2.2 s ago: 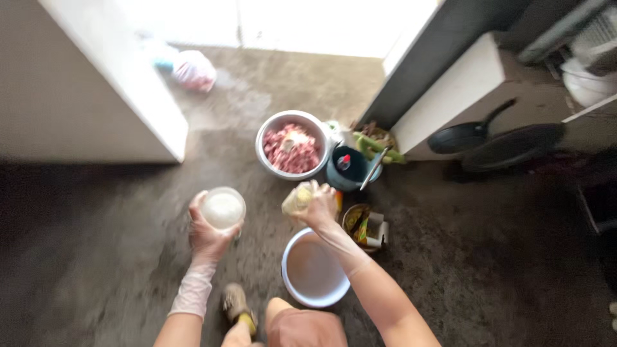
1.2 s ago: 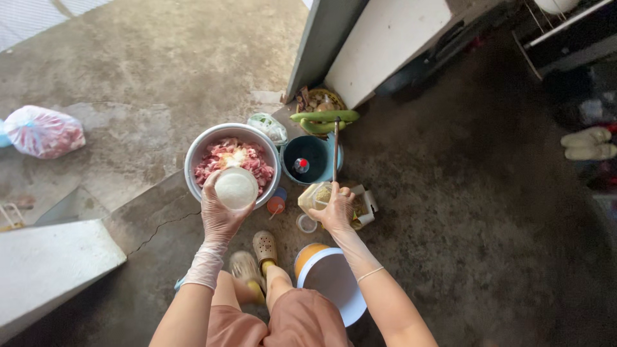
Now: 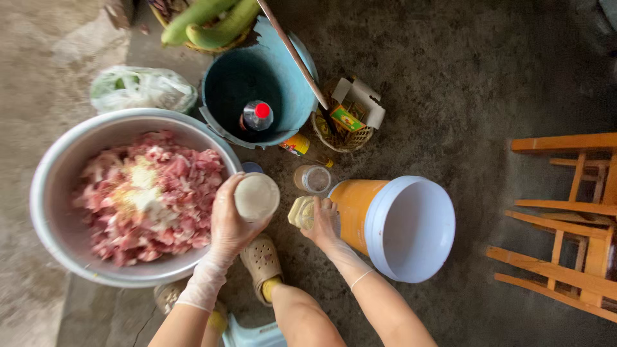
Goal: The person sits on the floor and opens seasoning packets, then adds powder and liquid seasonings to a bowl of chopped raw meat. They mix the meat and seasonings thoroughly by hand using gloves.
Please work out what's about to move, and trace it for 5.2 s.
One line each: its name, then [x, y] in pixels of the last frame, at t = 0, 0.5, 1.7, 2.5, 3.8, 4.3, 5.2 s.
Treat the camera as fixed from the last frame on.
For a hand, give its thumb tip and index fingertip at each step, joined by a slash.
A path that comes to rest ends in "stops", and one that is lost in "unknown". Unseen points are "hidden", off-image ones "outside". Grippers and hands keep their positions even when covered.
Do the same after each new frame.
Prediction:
round clear jar of white powder: [255, 198] [295, 181] [298, 194] stops
clear square jar of yellow seasoning: [304, 213] [300, 218] [304, 237] stops
dark sauce bottle with red label: [255, 118] [255, 118] [255, 118] [255, 118] [222, 195] [132, 260] [136, 273]
red bottle cap: [262, 111] [262, 111] [262, 111] [262, 111] [258, 194] [150, 252] [185, 213]
white plastic bag of green leaves: [143, 92] [143, 92] [143, 92] [168, 105] [161, 128] stops
left hand: [270, 209]/[240, 173] [300, 192]/[289, 161] [140, 184]/[134, 177] [100, 196]/[101, 191] [222, 215]/[136, 177] [151, 275]/[111, 253] [153, 289]/[125, 261]
right hand: [304, 230]/[316, 197] [304, 235]/[313, 206] [228, 191]/[228, 184] [162, 112]/[150, 100] [241, 183]/[251, 185] [136, 265]/[149, 243] [186, 218]/[174, 206]

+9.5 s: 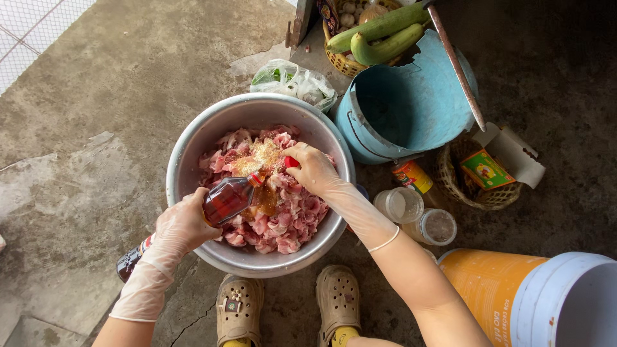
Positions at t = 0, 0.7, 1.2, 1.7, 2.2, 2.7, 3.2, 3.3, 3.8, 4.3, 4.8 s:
dark sauce bottle with red label: [207, 211] [202, 212] [200, 212] [206, 213] [207, 214] [221, 211] [214, 229] [217, 229] [231, 158] [430, 50] [402, 131]
red bottle cap: [290, 162] [291, 161] [290, 161] [291, 161] [291, 161] [270, 171] [263, 201] [263, 196] [272, 122] outside [431, 104]
left hand: [221, 235]/[206, 192] [214, 236]/[200, 198] [215, 237]/[200, 196] [218, 237]/[204, 194] [219, 237]/[206, 195] [231, 234]/[219, 185] [227, 256]/[232, 192] [226, 259]/[237, 197] [251, 175]/[224, 131] [248, 138]/[235, 112] [253, 144]/[249, 126]
right hand: [288, 169]/[286, 153] [288, 168]/[286, 151] [288, 168]/[285, 151] [288, 168]/[286, 151] [289, 167]/[285, 151] [275, 186]/[263, 163] [265, 213]/[244, 197] [265, 215]/[253, 191] [239, 134]/[258, 124] outside [417, 107]/[431, 109]

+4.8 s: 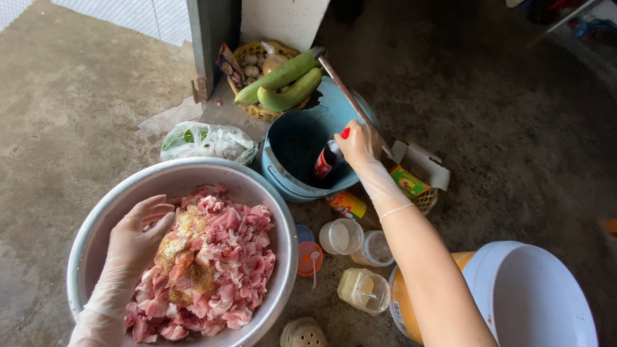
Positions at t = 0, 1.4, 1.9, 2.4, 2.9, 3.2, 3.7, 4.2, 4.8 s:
small clear plastic seasoning bag: hidden hidden hidden hidden [196, 184] [197, 257] [174, 273] [170, 242] [177, 250]
white plastic bag of green leaves: [207, 144] [193, 138] [183, 137] [191, 147] stops
left hand: [173, 215]/[164, 196] [139, 240]/[136, 228] [144, 235]/[141, 225] [149, 234]/[147, 224] [162, 206]/[143, 179] [176, 254]/[172, 247] [126, 244]/[141, 229] [148, 233]/[159, 228] [159, 240]/[160, 237]
right hand: [335, 136]/[348, 135] [221, 121]/[222, 123] [211, 145]/[207, 134] [239, 114]/[239, 115] [182, 150]/[186, 148] [162, 213]/[166, 212] [162, 225]/[164, 224] [191, 219]/[191, 198] [187, 235]/[188, 228]

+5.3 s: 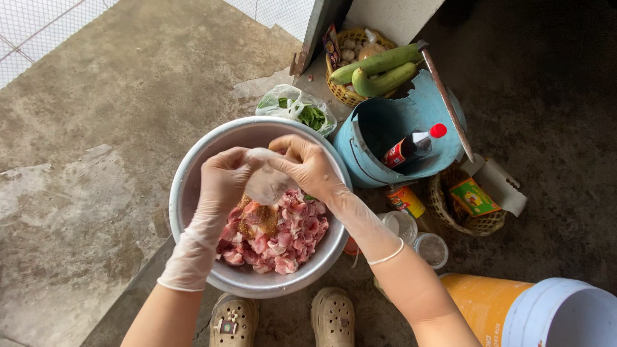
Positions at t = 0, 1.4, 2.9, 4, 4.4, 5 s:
small clear plastic seasoning bag: [267, 180] [254, 160] [281, 184] [247, 198] [263, 191] [265, 188]
left hand: [264, 163]/[261, 156] [210, 127]/[215, 119] [245, 188]/[267, 181] [227, 175]/[232, 172] [232, 205]/[231, 165] [230, 196]/[235, 157]
right hand: [280, 159]/[277, 156] [287, 156]/[290, 149] [297, 133]/[278, 136] [270, 179]/[251, 170] [311, 167]/[311, 164] [318, 176]/[320, 173]

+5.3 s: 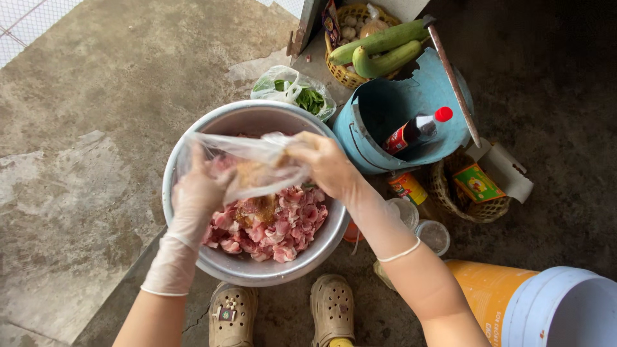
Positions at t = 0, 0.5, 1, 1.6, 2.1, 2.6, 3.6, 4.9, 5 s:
small clear plastic seasoning bag: [246, 166] [190, 169] [203, 177] [272, 163] [294, 161] [306, 171] [293, 207] [263, 180] [263, 182]
left hand: [234, 169]/[190, 135] [159, 151]/[183, 141] [160, 156]/[203, 143] [265, 175]/[221, 118] [283, 175]/[270, 121] [293, 190]/[281, 126] [297, 225]/[304, 195] [249, 168]/[247, 158] [256, 173]/[252, 166]
right hand: [289, 150]/[280, 157] [198, 220]/[182, 211] [240, 210]/[236, 207] [345, 144]/[342, 138] [307, 189]/[334, 141] [333, 167]/[333, 176] [309, 213]/[310, 205] [280, 175]/[265, 173] [271, 178]/[262, 169]

